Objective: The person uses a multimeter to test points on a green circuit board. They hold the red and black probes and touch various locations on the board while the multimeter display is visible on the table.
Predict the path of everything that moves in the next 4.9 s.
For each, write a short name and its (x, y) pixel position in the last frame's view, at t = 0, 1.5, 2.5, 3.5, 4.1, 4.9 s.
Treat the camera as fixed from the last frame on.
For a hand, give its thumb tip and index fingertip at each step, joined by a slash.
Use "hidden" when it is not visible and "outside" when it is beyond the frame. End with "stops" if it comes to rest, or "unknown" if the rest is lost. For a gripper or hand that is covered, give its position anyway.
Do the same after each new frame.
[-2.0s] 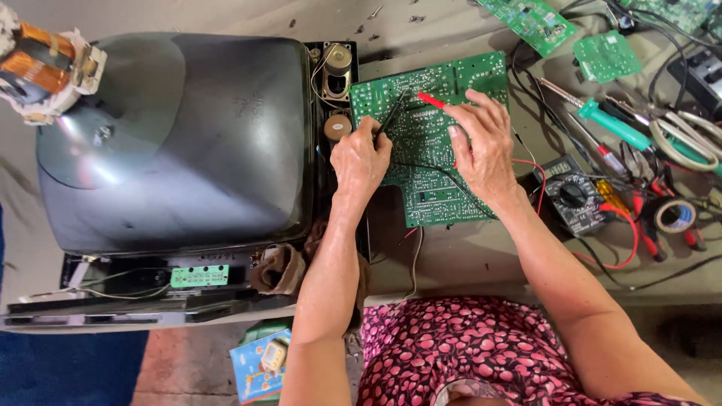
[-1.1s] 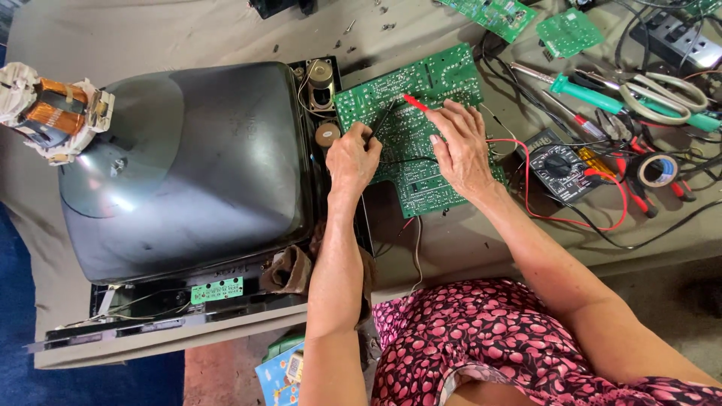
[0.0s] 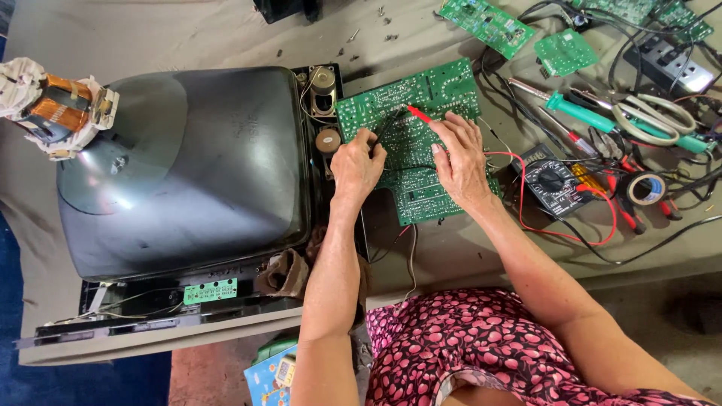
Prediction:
red multimeter probe: (423, 116) (418, 120) (380, 112) (360, 106) (356, 101) (348, 100)
black multimeter probe: (382, 131) (379, 130) (347, 150) (343, 140) (341, 135) (336, 136)
left hand: (378, 148)/(375, 143) (375, 147)/(372, 142) (349, 161)/(346, 156) (343, 157)/(340, 152) (345, 150)/(340, 145) (340, 148)/(334, 142)
right hand: (436, 143)/(431, 123) (437, 142)/(424, 126) (401, 129)/(388, 117) (378, 128)/(367, 113) (375, 123)/(363, 108) (367, 123)/(355, 106)

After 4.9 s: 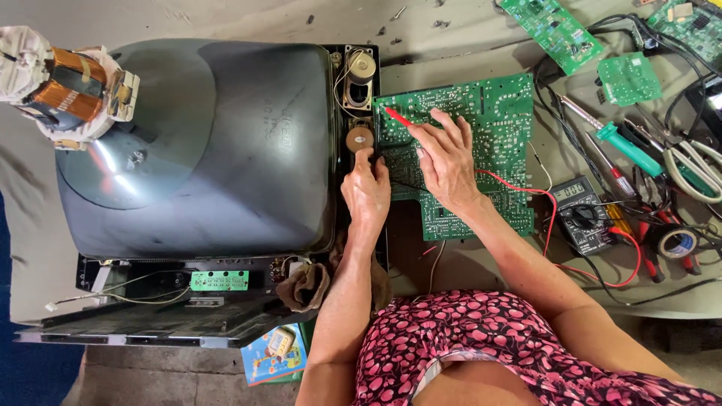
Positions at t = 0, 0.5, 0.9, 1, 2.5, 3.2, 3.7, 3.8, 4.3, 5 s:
red multimeter probe: (403, 121) (402, 125) (407, 130) (407, 130) (417, 139) (420, 142) (428, 145) stops
black multimeter probe: (376, 148) (375, 150) (377, 154) (377, 155) (381, 161) (382, 161) (387, 161) stops
left hand: (379, 162)/(372, 153) (378, 166)/(371, 156) (378, 169)/(373, 161) (378, 169)/(372, 161) (380, 177)/(376, 167) (379, 177)/(377, 168) (384, 179)/(382, 172) stops
right hand: (420, 149)/(409, 128) (420, 151)/(408, 132) (425, 154)/(413, 138) (425, 155)/(413, 139) (438, 158)/(424, 146) (443, 160)/(428, 149) (450, 162)/(436, 151) (451, 163)/(435, 151) (452, 164)/(437, 152) (456, 166)/(440, 156)

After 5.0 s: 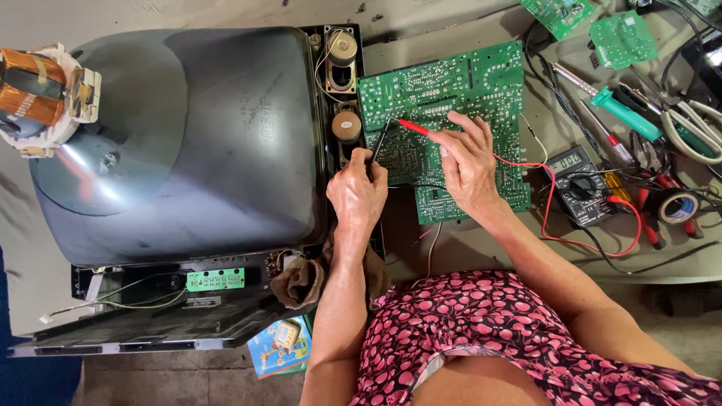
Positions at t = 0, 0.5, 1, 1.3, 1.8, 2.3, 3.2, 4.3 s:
red multimeter probe: (419, 129) (424, 126) (427, 124) (427, 125) (431, 125) (419, 125) (393, 129) (405, 131)
black multimeter probe: (377, 149) (380, 147) (384, 145) (385, 145) (388, 143) (367, 159) (362, 159) (367, 156)
left hand: (373, 167)/(371, 159) (377, 166)/(375, 157) (380, 166)/(377, 156) (380, 166)/(378, 156) (382, 165)/(380, 156) (365, 175)/(362, 166) stops
right hand: (445, 145)/(428, 135) (450, 144)/(434, 133) (452, 143)/(437, 130) (454, 143)/(438, 131) (456, 142)/(440, 131) (445, 143)/(429, 132) (417, 150)/(401, 137) (429, 147)/(412, 136)

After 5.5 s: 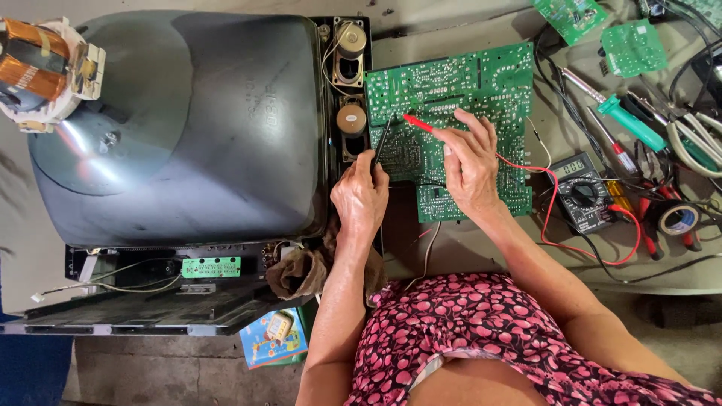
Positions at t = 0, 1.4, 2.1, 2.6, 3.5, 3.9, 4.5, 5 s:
red multimeter probe: (423, 125) (425, 125) (431, 128) (425, 131) (423, 131) (414, 140) stops
black multimeter probe: (379, 148) (382, 147) (387, 145) (384, 150) (376, 155) (374, 162) (375, 164) (371, 167)
left hand: (375, 167)/(374, 157) (379, 166)/(378, 155) (383, 166)/(382, 155) (379, 169)/(379, 159) (371, 175)/(371, 166) (369, 182)/(369, 173) stops
right hand: (449, 143)/(433, 130) (450, 145)/(435, 132) (456, 147)/(439, 135) (451, 150)/(435, 138) (450, 150)/(434, 138) (441, 154)/(424, 144) (441, 155)/(424, 147) (436, 157)/(419, 146)

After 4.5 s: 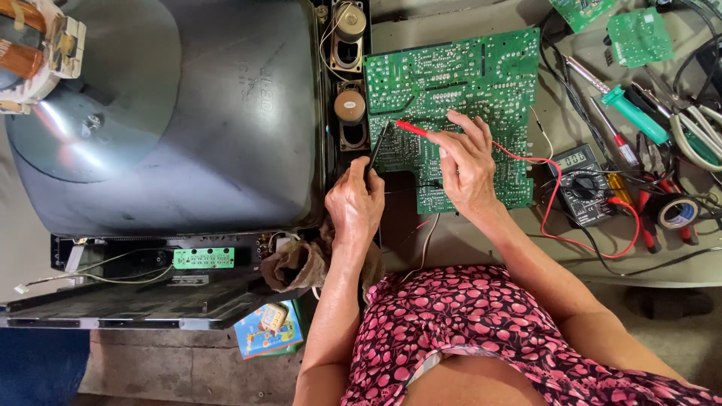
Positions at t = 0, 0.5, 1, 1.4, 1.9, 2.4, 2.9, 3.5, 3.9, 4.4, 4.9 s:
red multimeter probe: (416, 131) (411, 130) (405, 128) (397, 130) (395, 134) (408, 132) (398, 134) (401, 138) (404, 136) (409, 136) (411, 134)
right hand: (444, 144)/(426, 136) (439, 146)/(421, 135) (431, 146)/(416, 135) (424, 147)/(409, 136) (422, 148)/(405, 139) (435, 149)/(418, 138) (422, 152)/(407, 140) (427, 154)/(411, 144) (429, 153)/(414, 142) (436, 152)/(420, 141) (440, 151)/(422, 140)

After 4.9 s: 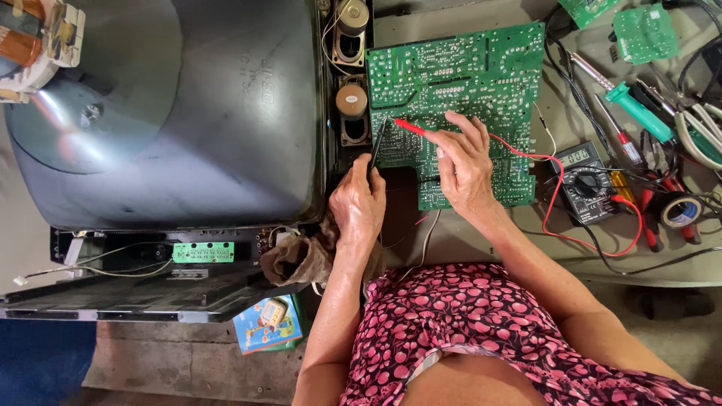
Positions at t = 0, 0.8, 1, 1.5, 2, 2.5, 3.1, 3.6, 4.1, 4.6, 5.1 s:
red multimeter probe: (414, 129) (421, 128) (426, 126) (432, 131) (433, 128) (431, 133) (430, 137) (425, 140) (416, 137) (408, 136) (405, 136)
right hand: (442, 145)/(425, 134) (448, 143)/(432, 133) (454, 141)/(440, 130) (454, 142)/(444, 133) (456, 137)/(449, 125) (452, 140)/(446, 131) (453, 144)/(447, 136) (446, 148)/(440, 139) (435, 145)/(430, 137) (426, 143)/(421, 134) (423, 143)/(418, 135)

